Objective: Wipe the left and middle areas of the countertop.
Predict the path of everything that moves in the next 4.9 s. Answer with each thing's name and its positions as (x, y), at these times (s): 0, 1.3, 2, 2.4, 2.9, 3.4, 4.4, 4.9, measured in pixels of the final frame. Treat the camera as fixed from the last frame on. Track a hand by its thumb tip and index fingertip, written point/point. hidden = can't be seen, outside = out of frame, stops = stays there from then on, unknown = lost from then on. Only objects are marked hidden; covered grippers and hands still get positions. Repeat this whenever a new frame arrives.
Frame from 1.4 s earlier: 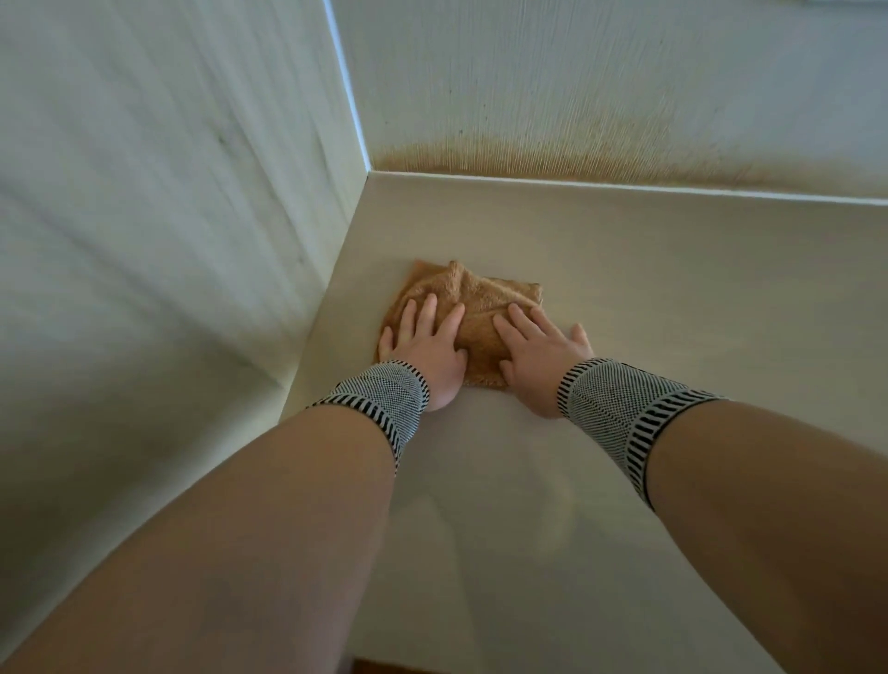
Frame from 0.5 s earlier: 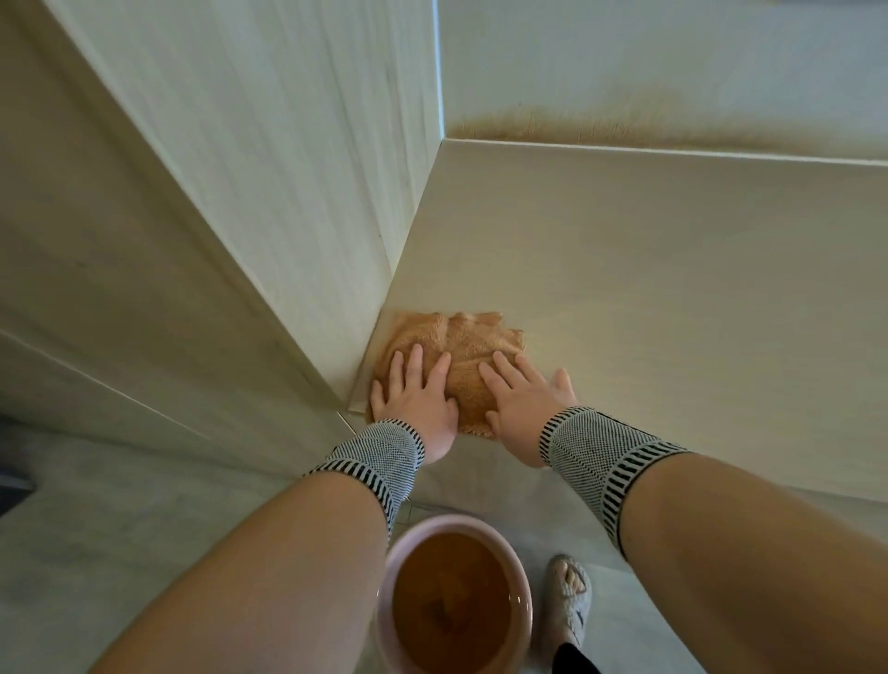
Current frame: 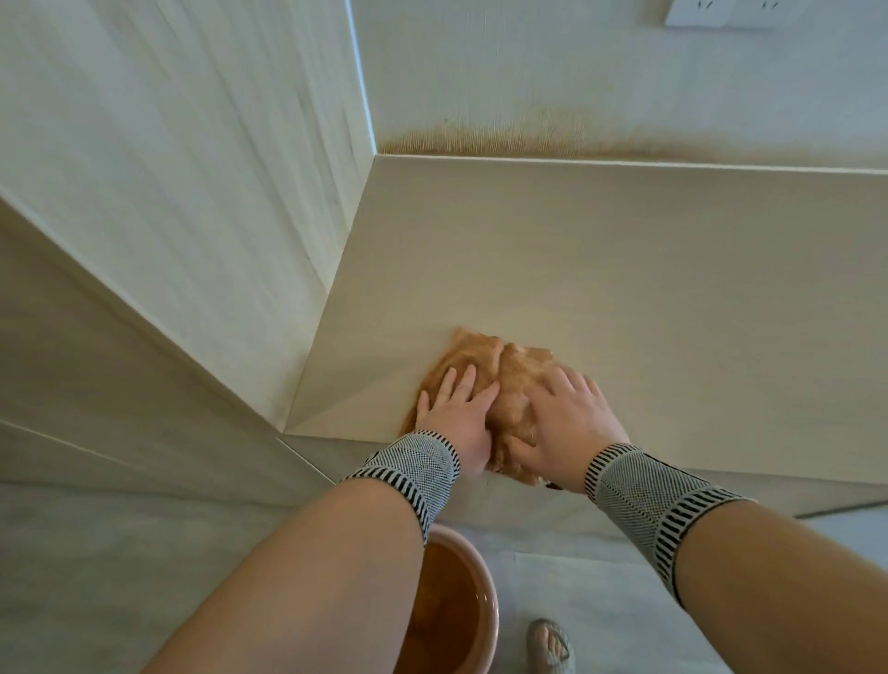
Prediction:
brown cleaning rag: (497, 396) (556, 396) (623, 382) (486, 329) (492, 263) (502, 223) (642, 286) (632, 402)
left hand: (483, 425)/(494, 375) (470, 410)/(473, 363) (451, 392)/(457, 357) (423, 317)/(424, 296) (442, 254)/(433, 226) (470, 248)/(451, 228) (502, 305)/(487, 276) (492, 412)/(490, 372)
right hand: (500, 436)/(516, 389) (567, 466)/(529, 377) (596, 396)/(619, 360) (480, 346)/(476, 306) (479, 271)/(469, 244) (500, 230)/(486, 206) (611, 293)/(628, 266) (599, 413)/(626, 377)

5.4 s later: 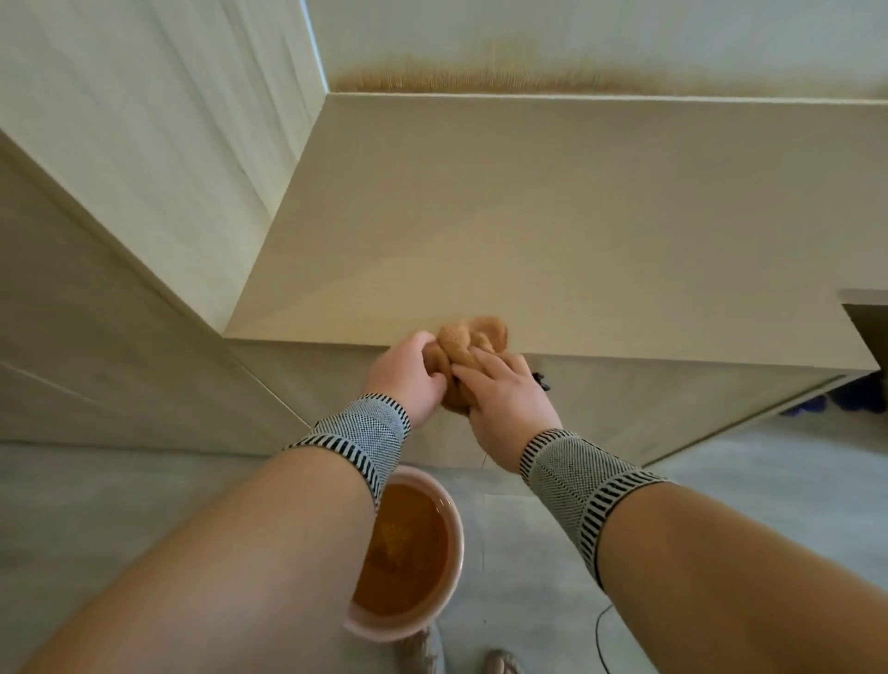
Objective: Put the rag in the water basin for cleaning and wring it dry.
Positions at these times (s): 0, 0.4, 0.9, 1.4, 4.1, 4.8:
brown cleaning rag: (463, 356) (418, 467) (379, 546) (408, 541) (386, 527) (381, 526)
left hand: (438, 371)/(435, 340) (392, 454)/(407, 443) (373, 517)/(384, 519) (378, 518)/(376, 508) (377, 514)/(379, 516) (381, 503)/(391, 509)
right hand: (469, 399)/(449, 365) (440, 457)/(438, 436) (393, 515)/(397, 514) (409, 509)/(415, 514) (389, 506)/(401, 507) (362, 504)/(367, 515)

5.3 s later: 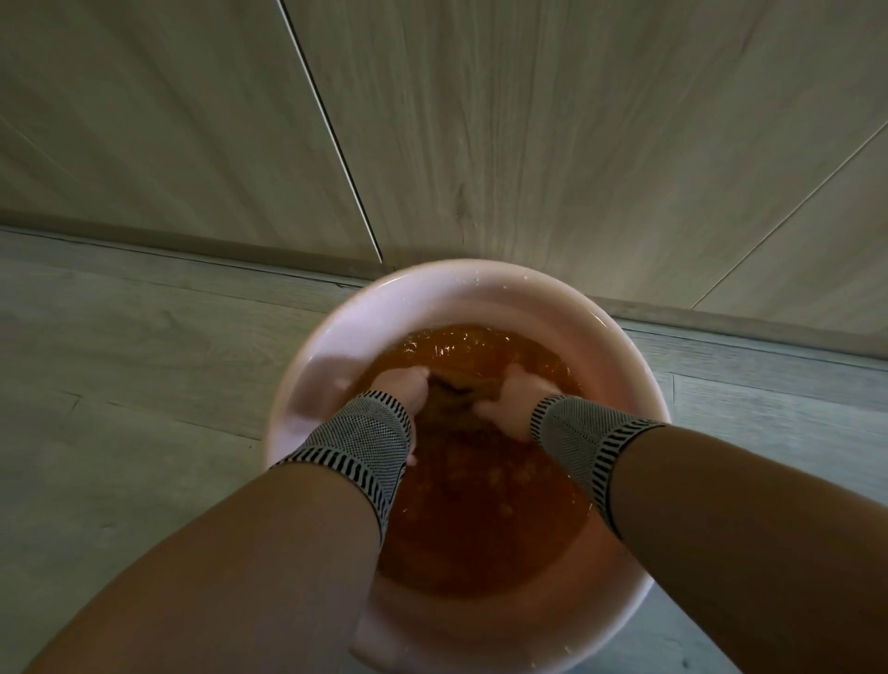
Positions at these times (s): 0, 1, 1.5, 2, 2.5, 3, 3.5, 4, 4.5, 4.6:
brown cleaning rag: (454, 403) (457, 406) (462, 381) (437, 393) (468, 403) (437, 385) (454, 406) (454, 391) (439, 398) (445, 405)
left hand: (431, 374)/(428, 387) (457, 359)/(465, 380) (462, 335)/(449, 367) (441, 344)/(453, 358) (463, 379)/(439, 383) (449, 333)/(475, 355) (426, 364)/(401, 384) (458, 334)/(460, 375) (454, 336)/(465, 357) (453, 349)/(467, 369)
right hand: (477, 391)/(506, 392) (454, 328)/(461, 381) (466, 353)/(452, 363) (418, 316)/(416, 353) (494, 390)/(504, 364) (413, 313)/(415, 351) (484, 398)/(491, 394) (439, 321)/(433, 354) (429, 312)/(421, 355) (438, 321)/(437, 364)

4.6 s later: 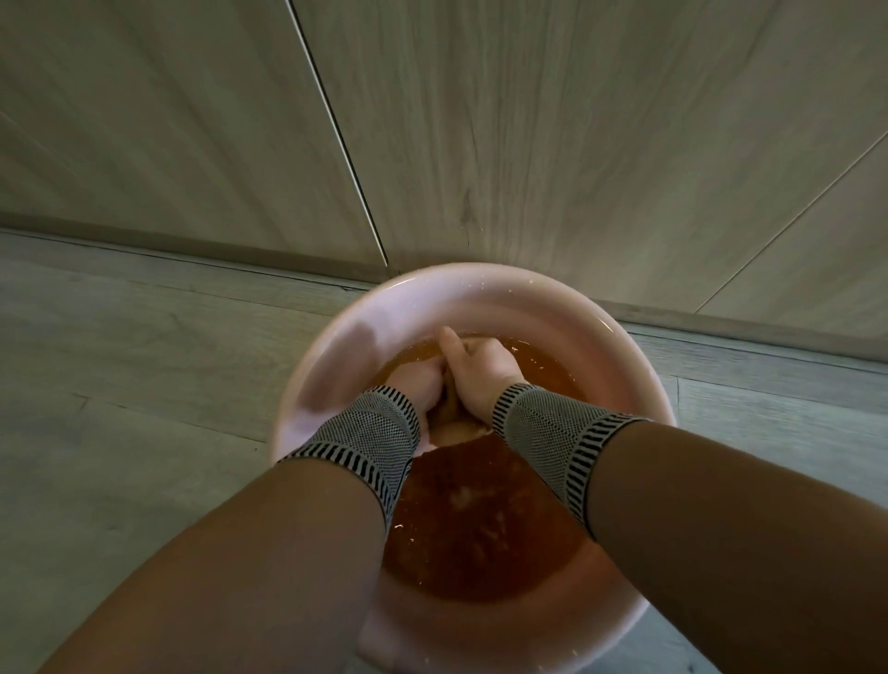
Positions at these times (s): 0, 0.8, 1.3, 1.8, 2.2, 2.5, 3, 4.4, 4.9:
brown cleaning rag: (451, 409) (481, 372) (506, 350) (454, 369) (487, 398) (511, 393) (469, 389) (513, 390) (453, 333)
left hand: (458, 353)/(472, 372) (475, 330)/(462, 358) (548, 420)/(522, 384) (487, 387)/(472, 380) (519, 447)/(527, 428) (503, 385)/(501, 390) (501, 401)/(501, 411) (509, 372)/(510, 323) (497, 374)/(453, 375)
right hand: (444, 324)/(443, 368) (522, 386)/(481, 375) (516, 315)/(500, 327) (507, 425)/(477, 309) (503, 392)/(489, 335) (519, 396)/(521, 397) (523, 408)/(479, 314) (537, 389)/(545, 412) (460, 318)/(467, 290)

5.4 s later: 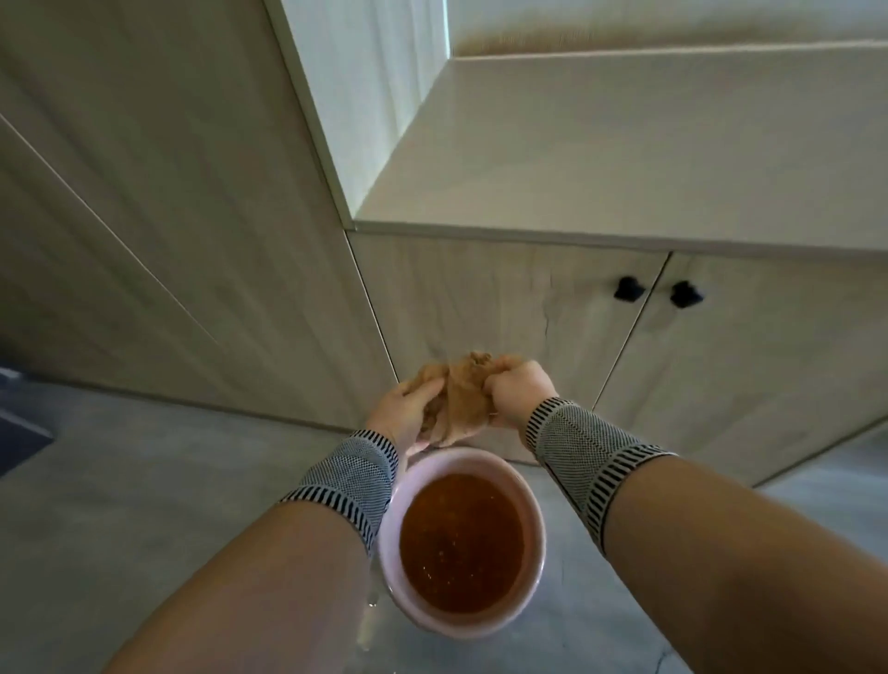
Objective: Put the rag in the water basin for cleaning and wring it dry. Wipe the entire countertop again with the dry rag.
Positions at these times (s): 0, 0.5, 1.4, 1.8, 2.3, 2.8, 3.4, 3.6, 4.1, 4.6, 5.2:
brown cleaning rag: (459, 399) (519, 146) (611, 30) (609, 25) (572, 31) (577, 84) (520, 185) (496, 202) (502, 202) (500, 184) (511, 122)
left hand: (451, 384)/(448, 385) (465, 96)/(475, 99) outside outside outside outside/(459, 19) (436, 131)/(434, 116) (470, 193)/(462, 188) (468, 191)/(442, 179) (476, 175)/(452, 153) (493, 116)/(470, 99)
right hand: (483, 387)/(479, 378) (547, 118)/(562, 159) outside outside (584, 21)/(577, 32) (618, 88)/(623, 97) (600, 119)/(612, 115) (546, 197)/(555, 209) (511, 191)/(516, 168) (495, 174)/(521, 148) (504, 113)/(527, 94)

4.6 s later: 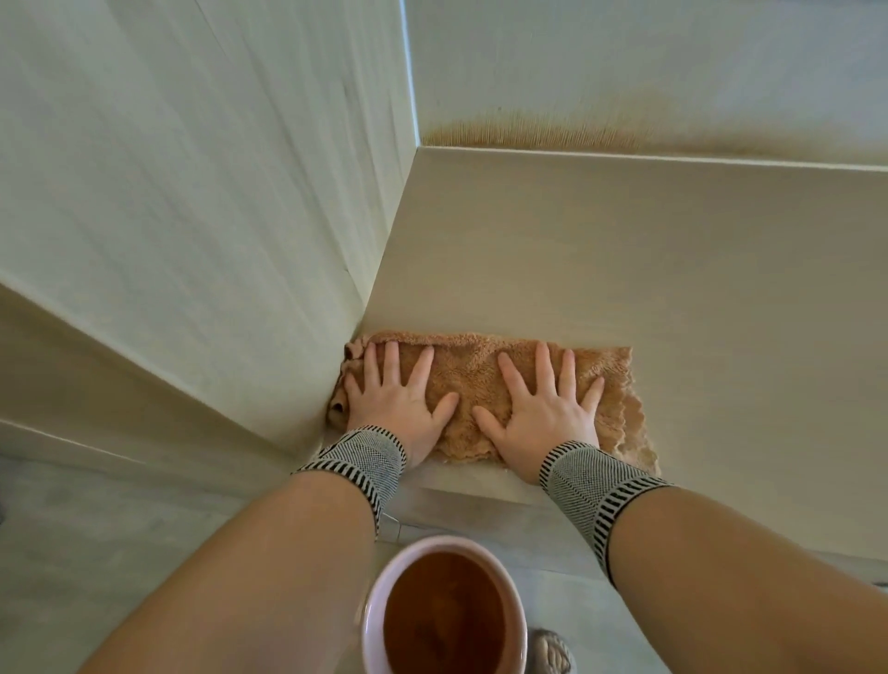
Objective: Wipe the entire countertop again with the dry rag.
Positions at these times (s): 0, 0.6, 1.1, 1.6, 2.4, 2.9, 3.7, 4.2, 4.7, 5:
brown cleaning rag: (483, 399) (493, 271) (496, 191) (516, 179) (497, 180) (494, 231) (491, 381) (582, 432) (609, 326) (611, 259)
left hand: (455, 388)/(427, 341) (471, 265)/(445, 230) (478, 186)/(454, 161) (505, 171)/(482, 153) (479, 176)/(455, 152) (471, 229)/(445, 201) (459, 376)/(428, 331) (558, 427)/(517, 373) (587, 313)/(548, 274) (596, 251)/(561, 221)
right hand: (477, 401)/(505, 347) (484, 269)/(510, 233) (493, 184)/(509, 161) (519, 174)/(528, 153) (488, 180)/(498, 154) (488, 232)/(503, 198) (480, 386)/(500, 331) (572, 436)/(593, 375) (604, 319)/(618, 282) (609, 255)/(624, 223)

